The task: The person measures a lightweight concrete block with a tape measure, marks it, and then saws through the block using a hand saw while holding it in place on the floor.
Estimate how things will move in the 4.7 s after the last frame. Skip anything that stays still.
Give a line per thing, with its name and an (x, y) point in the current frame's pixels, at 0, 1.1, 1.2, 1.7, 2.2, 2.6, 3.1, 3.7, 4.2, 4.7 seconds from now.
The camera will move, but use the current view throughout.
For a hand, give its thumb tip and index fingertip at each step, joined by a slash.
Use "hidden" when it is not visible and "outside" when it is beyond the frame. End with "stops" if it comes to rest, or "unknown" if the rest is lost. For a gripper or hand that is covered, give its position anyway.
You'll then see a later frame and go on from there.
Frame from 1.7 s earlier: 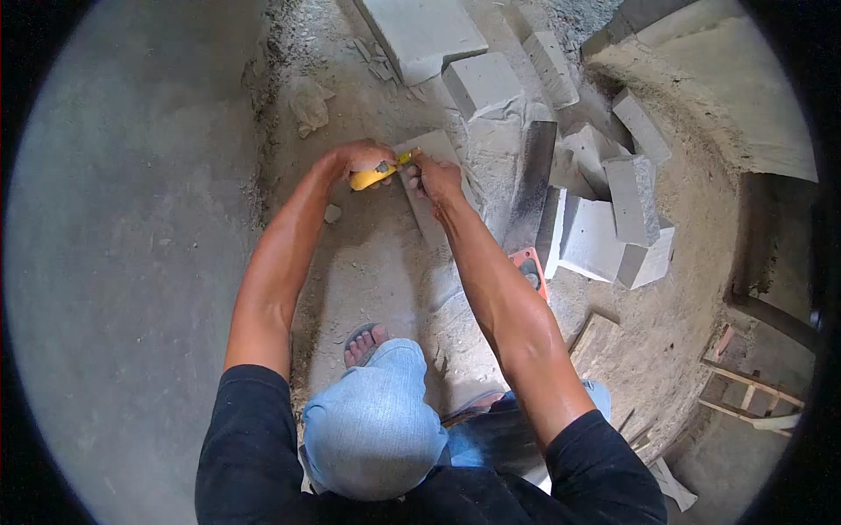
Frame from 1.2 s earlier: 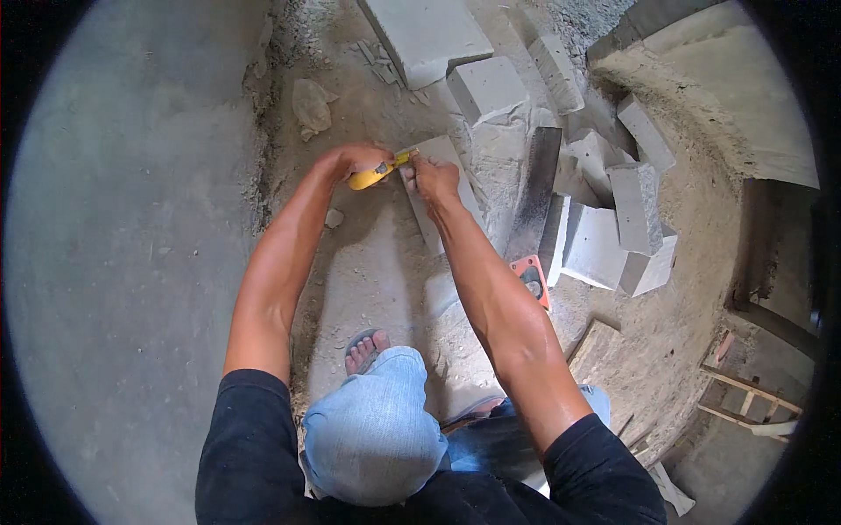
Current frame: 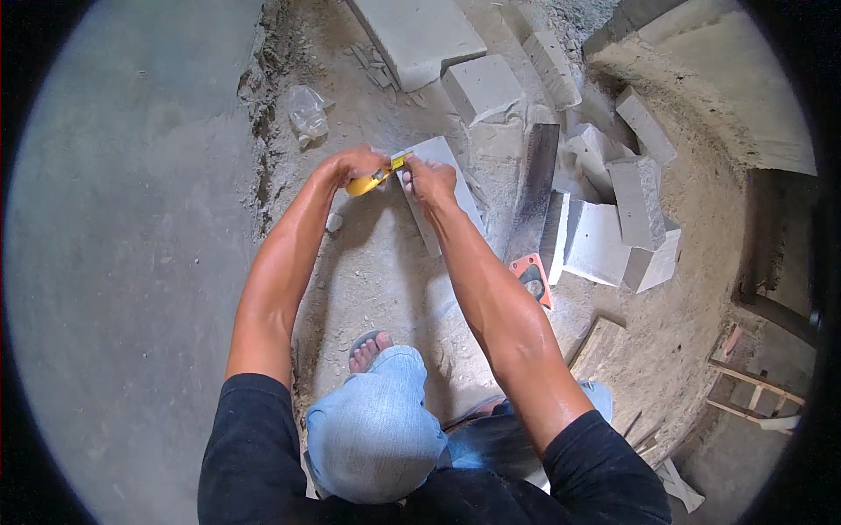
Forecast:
yellow tape measure: (364, 184) (365, 187) (363, 187) (362, 189) (364, 188) (368, 192) (377, 210) (385, 234) (386, 247) (412, 262)
left hand: (389, 168)/(385, 177) (387, 166)/(389, 174) (384, 166)/(386, 175) (382, 169)/(385, 176) (388, 168)/(387, 174) (390, 172)/(390, 178) (395, 189)/(397, 193) (402, 208)/(401, 216) (394, 222)/(395, 221) (427, 236)/(426, 242)
right hand: (408, 156)/(407, 171) (406, 161)/(406, 172) (406, 161)/(407, 171) (405, 162)/(406, 173) (409, 161)/(411, 173) (410, 163)/(412, 175) (414, 179)/(420, 188) (418, 199)/(424, 207) (414, 208)/(426, 219) (442, 219)/(450, 219)

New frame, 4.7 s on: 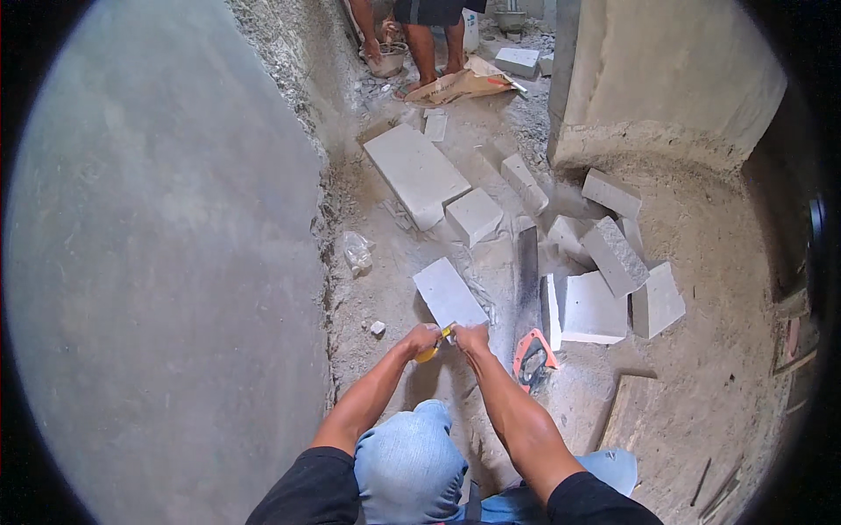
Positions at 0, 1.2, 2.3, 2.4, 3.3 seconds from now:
yellow tape measure: (427, 353) (411, 380) (384, 348) stops
small white concrete block: (449, 297) (449, 297) (436, 300) (446, 298) (427, 276)
hand saw with orange handle: (528, 304) (528, 304) (520, 304) (533, 303) (429, 287)
left hand: (438, 335)/(439, 341) (405, 355)/(406, 361) (457, 337)/(421, 323) (468, 336)/(435, 320) (423, 304)/(419, 302)
right hand: (454, 325)/(461, 326) (468, 347)/(480, 349) (522, 367)/(545, 352) (542, 367)/(565, 365) (455, 351)/(459, 330)

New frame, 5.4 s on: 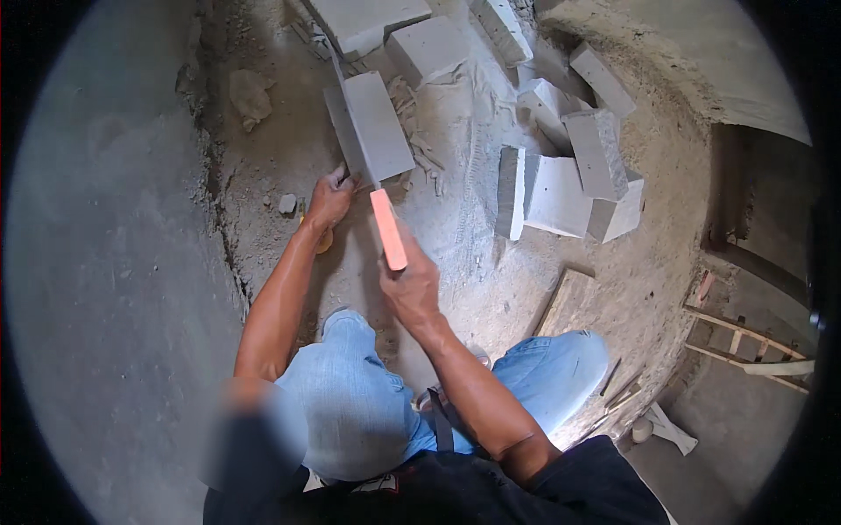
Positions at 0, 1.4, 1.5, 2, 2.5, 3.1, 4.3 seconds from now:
hand saw with orange handle: (361, 151) (366, 147) (376, 137) (373, 144) (374, 145) (373, 151) (370, 141)
right hand: (388, 260)/(398, 221) (403, 252)/(408, 218) stops

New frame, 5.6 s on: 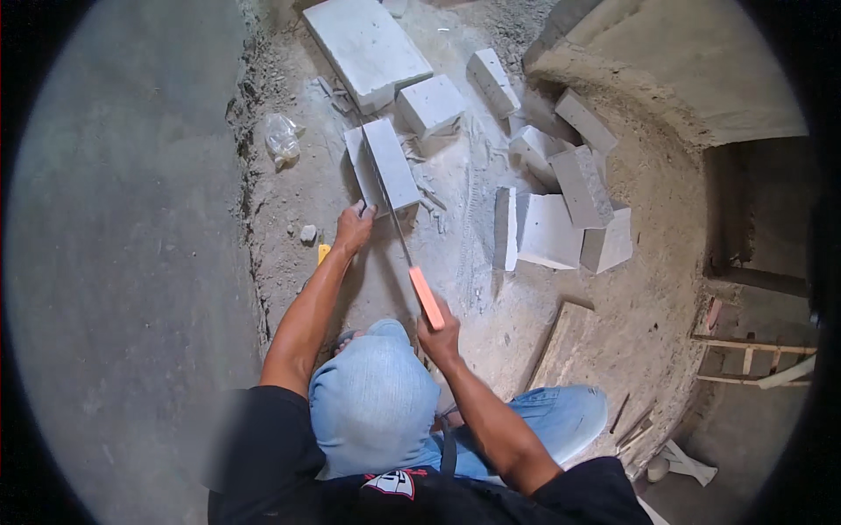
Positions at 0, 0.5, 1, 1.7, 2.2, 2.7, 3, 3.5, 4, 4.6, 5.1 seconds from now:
small white concrete block: (382, 169) (369, 164) (385, 223) (395, 179) (391, 200) (392, 199) (401, 207) (375, 178) (358, 166) (352, 158) (344, 153)
hand saw with orange handle: (396, 223) (578, 191) (619, 233) (632, 203) (611, 196) (597, 200) (595, 193) (581, 186) (559, 189) (516, 197) (520, 181)
left hand: (369, 206)/(367, 205) (347, 145)/(328, 126) (362, 216)/(327, 205) (401, 213)/(373, 150) (406, 234)/(360, 194) (398, 223)/(379, 174) (388, 223)/(381, 172) (373, 198)/(354, 153) (357, 176)/(327, 126) (350, 178)/(325, 130) (339, 177)/(313, 129)
right hand: (421, 310)/(426, 283) (580, 335)/(591, 321) (611, 333)/(616, 322) (613, 338)/(616, 332) (603, 330)/(605, 332) (602, 324)/(604, 321) (602, 319)/(604, 319) (591, 317)/(593, 324) (567, 327)/(573, 312) (548, 330)/(556, 301) (553, 314)/(559, 308)

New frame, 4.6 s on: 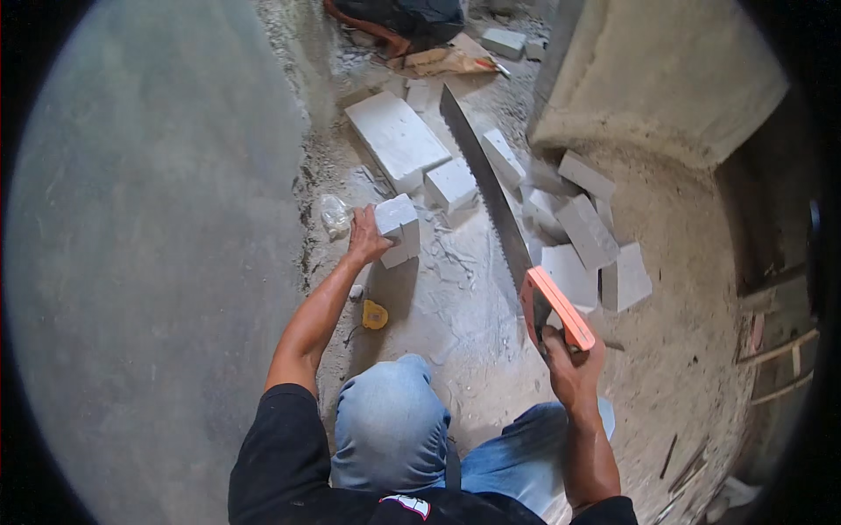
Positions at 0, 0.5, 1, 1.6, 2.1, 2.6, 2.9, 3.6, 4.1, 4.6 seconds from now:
hand saw with orange handle: (506, 230) (511, 219) (499, 219) (496, 225) (469, 239) (443, 229) (424, 213) (413, 212) (420, 217) (419, 223)
right hand: (549, 333)/(554, 310) (554, 321)/(561, 318) (543, 323)/(549, 313) (539, 330)/(547, 306) (515, 327)/(520, 304) (480, 300)/(484, 282) (457, 281)/(461, 265) (449, 282)/(454, 266) (455, 283)/(459, 267) (458, 297)/(461, 278)

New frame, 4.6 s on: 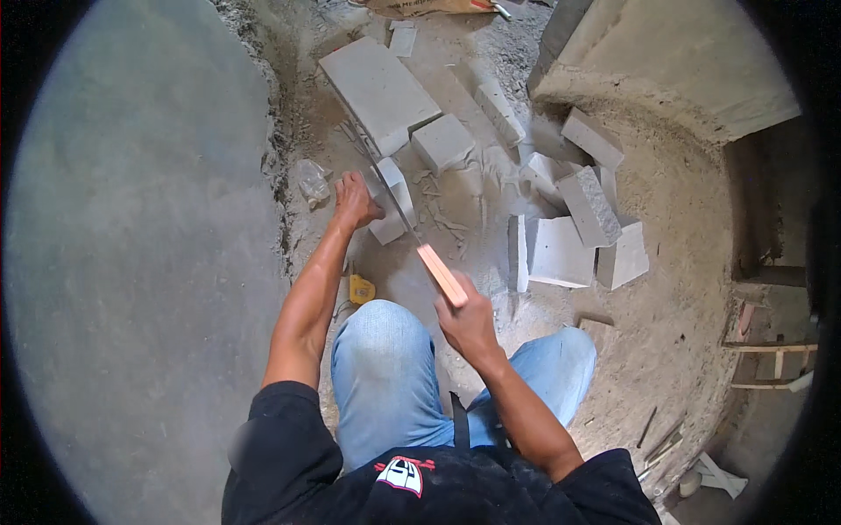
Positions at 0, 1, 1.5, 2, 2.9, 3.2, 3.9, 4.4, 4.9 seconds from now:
hand saw with orange handle: (399, 210) (406, 225) (384, 195) (407, 235) (408, 229) (387, 200) (401, 203) (402, 218) (400, 201)
right hand: (443, 294)/(447, 272) (440, 307)/(444, 285) (433, 286)/(439, 267) (439, 305)/(445, 287) (440, 304)/(446, 282) (427, 283)/(435, 261) (442, 284)/(445, 265) (443, 302)/(448, 285) (439, 287)/(444, 263)

